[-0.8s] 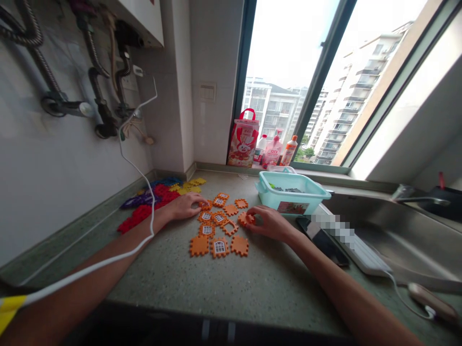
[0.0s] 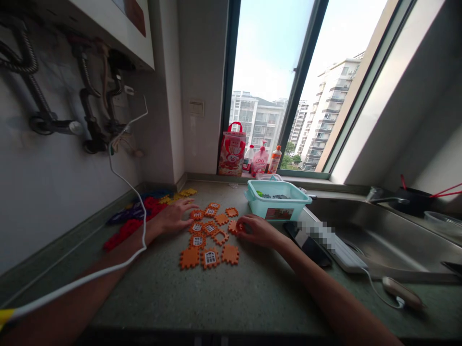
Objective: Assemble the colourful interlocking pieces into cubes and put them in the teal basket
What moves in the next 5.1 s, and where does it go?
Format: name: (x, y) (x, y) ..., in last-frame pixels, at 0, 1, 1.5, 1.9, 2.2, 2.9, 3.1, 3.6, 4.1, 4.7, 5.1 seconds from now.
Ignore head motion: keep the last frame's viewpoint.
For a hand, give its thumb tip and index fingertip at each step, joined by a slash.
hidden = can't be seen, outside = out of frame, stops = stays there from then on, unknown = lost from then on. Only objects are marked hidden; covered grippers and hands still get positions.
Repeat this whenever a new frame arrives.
solid orange interlocking tile: (230, 254) (230, 254) (230, 254) (230, 254) (230, 254) (230, 254) (230, 254) (227, 253) (231, 242) (235, 233) (239, 234)
orange tile with white window: (197, 241) (197, 241) (197, 241) (197, 241) (197, 241) (197, 241) (197, 241) (197, 241) (197, 241) (201, 237) (195, 228)
orange open-frame tile: (219, 237) (219, 237) (219, 237) (219, 237) (219, 237) (224, 234) (232, 229) (231, 248) (233, 238) (237, 229) hidden
solid orange interlocking tile: (235, 228) (233, 230) (234, 227) (233, 228) (232, 224) (227, 232) (235, 226) (234, 246) (236, 237) (241, 227) (242, 224)
orange tile with white window: (196, 214) (196, 214) (196, 214) (196, 214) (196, 215) (193, 216) (191, 215) (195, 226) (195, 224) (201, 233) (195, 224)
orange tile with white window: (196, 227) (196, 227) (196, 227) (196, 227) (196, 227) (196, 227) (196, 227) (197, 231) (195, 228) (201, 235) (196, 226)
right hand: (239, 235)/(239, 230) (240, 235)/(238, 230) (241, 235)/(238, 231) (236, 233)/(236, 230) (234, 232)/(233, 228) (223, 240)/(224, 232) (231, 236)/(231, 228) (236, 261)/(230, 249) (238, 249)/(235, 239) (235, 236)/(238, 231) (247, 228)/(242, 219)

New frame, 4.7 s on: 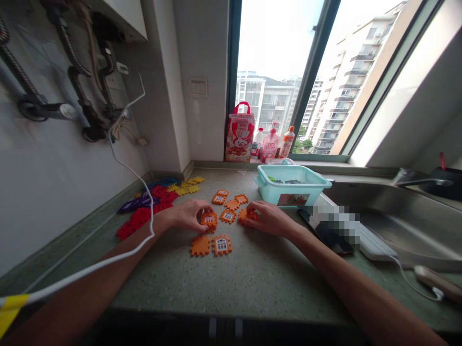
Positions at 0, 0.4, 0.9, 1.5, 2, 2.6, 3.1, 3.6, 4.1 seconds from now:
solid orange interlocking tile: (201, 246) (201, 246) (201, 246) (204, 236) (244, 242) (238, 242) stops
orange tile with white window: (222, 244) (222, 244) (222, 244) (222, 244) (222, 244) (222, 244) (222, 244) (220, 243) (216, 227)
orange tile with white window: (209, 224) (204, 215) (203, 214) hidden hidden hidden hidden hidden hidden
orange tile with white window: (209, 219) (203, 210) (203, 210) (205, 209) (205, 209) (203, 209) hidden hidden hidden
orange tile with white window: (209, 222) (204, 213) (203, 212) hidden hidden hidden hidden hidden hidden
left hand: (205, 229)/(212, 217) (202, 218)/(208, 206) (203, 216)/(207, 203) (201, 244)/(204, 232) (242, 257)/(239, 242) (209, 218)/(210, 203) (229, 238)/(233, 224) (222, 256)/(218, 234) (216, 235)/(217, 223)
right hand: (245, 222)/(248, 217) (258, 214)/(252, 205) (255, 221)/(251, 215) (254, 212)/(252, 206) (250, 218)/(247, 208) (240, 235)/(240, 225) (252, 215)/(247, 203) (247, 233)/(242, 224) (245, 233)/(244, 226)

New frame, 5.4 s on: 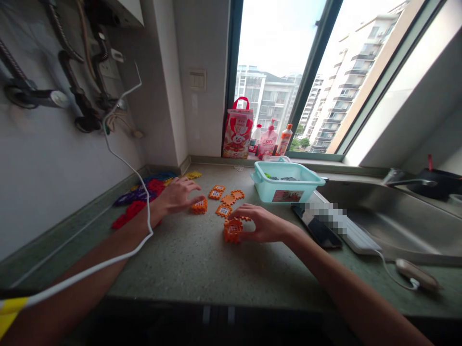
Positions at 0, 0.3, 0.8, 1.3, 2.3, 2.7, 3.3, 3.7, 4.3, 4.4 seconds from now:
left hand: (205, 199)/(201, 193) (201, 214)/(202, 198) (200, 213)/(201, 199) (201, 207)/(201, 198) (203, 211)/(202, 194) (202, 212)/(200, 201) (227, 219)/(232, 199) (205, 214)/(206, 194) (202, 210)/(203, 199) (208, 210)/(211, 195)
right hand: (238, 237)/(229, 222) (247, 215)/(243, 203) (240, 231)/(233, 216) (244, 210)/(238, 201) (242, 227)/(231, 211) (242, 231)/(230, 213) (230, 220)/(229, 202) (236, 229)/(234, 215) (242, 208)/(233, 196) (241, 208)/(232, 203)

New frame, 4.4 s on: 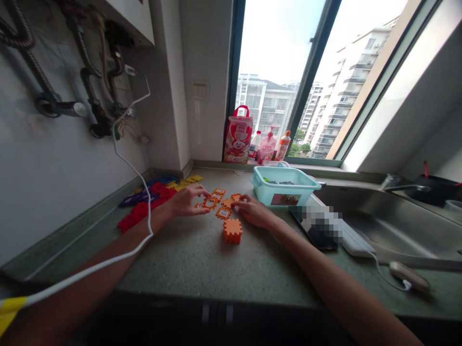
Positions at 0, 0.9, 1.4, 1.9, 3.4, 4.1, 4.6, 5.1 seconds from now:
left hand: (208, 211)/(212, 197) (225, 218)/(229, 199) outside/(303, 341) (223, 243)/(239, 230) (230, 214)/(232, 190) (218, 208)/(226, 205) (218, 218)/(218, 208) (232, 251)/(230, 214)
right hand: (241, 211)/(232, 205) (232, 219)/(230, 204) (239, 230)/(234, 222) (245, 209)/(242, 202) (236, 213)/(233, 202) (241, 213)/(235, 203) (243, 215)/(239, 200) (249, 218)/(249, 212)

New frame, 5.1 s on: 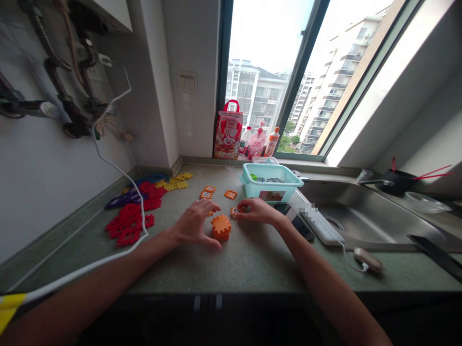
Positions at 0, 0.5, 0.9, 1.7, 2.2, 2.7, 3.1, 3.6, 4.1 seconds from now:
orange tile with white window: hidden hidden hidden (207, 212) (206, 211) (215, 201) (224, 214) (222, 220) (224, 221)
left hand: (221, 249)/(219, 214) (222, 239)/(218, 216) (221, 235)/(218, 218) (216, 230)/(217, 214) (208, 217)/(209, 204) (210, 207)/(218, 190) (206, 201)/(205, 189) (215, 197)/(213, 188) (212, 204)/(215, 200)
right hand: (238, 216)/(238, 210) (238, 217)/(235, 208) (238, 217)/(235, 209) (230, 227)/(221, 216) (232, 204)/(227, 194) (217, 210)/(214, 192) (228, 221)/(222, 208) (227, 231)/(225, 219) (228, 207)/(227, 199)

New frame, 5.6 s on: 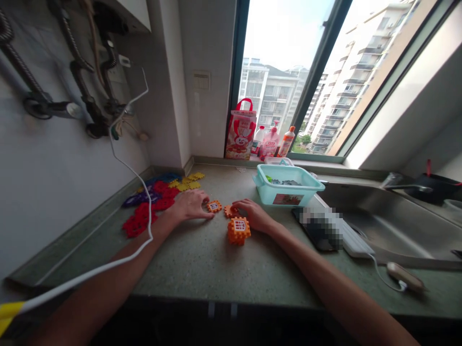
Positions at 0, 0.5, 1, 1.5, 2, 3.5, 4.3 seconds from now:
orange open-frame tile: (231, 211) (237, 208) (241, 204) (241, 203) hidden hidden hidden
orange tile with white window: (214, 206) (215, 204) (232, 202) (232, 194) (237, 220) (240, 223) hidden
left hand: (214, 215)/(208, 206) (215, 210)/(211, 203) (230, 210)/(229, 199) (232, 204)/(231, 190) (235, 230)/(236, 213) (215, 198)/(223, 197) (216, 197)/(223, 198)
right hand: (235, 218)/(230, 211) (237, 214)/(236, 209) (236, 211)/(235, 193) (242, 206)/(241, 191) (254, 202)/(255, 184) (251, 207)/(249, 198) (245, 241)/(232, 209)

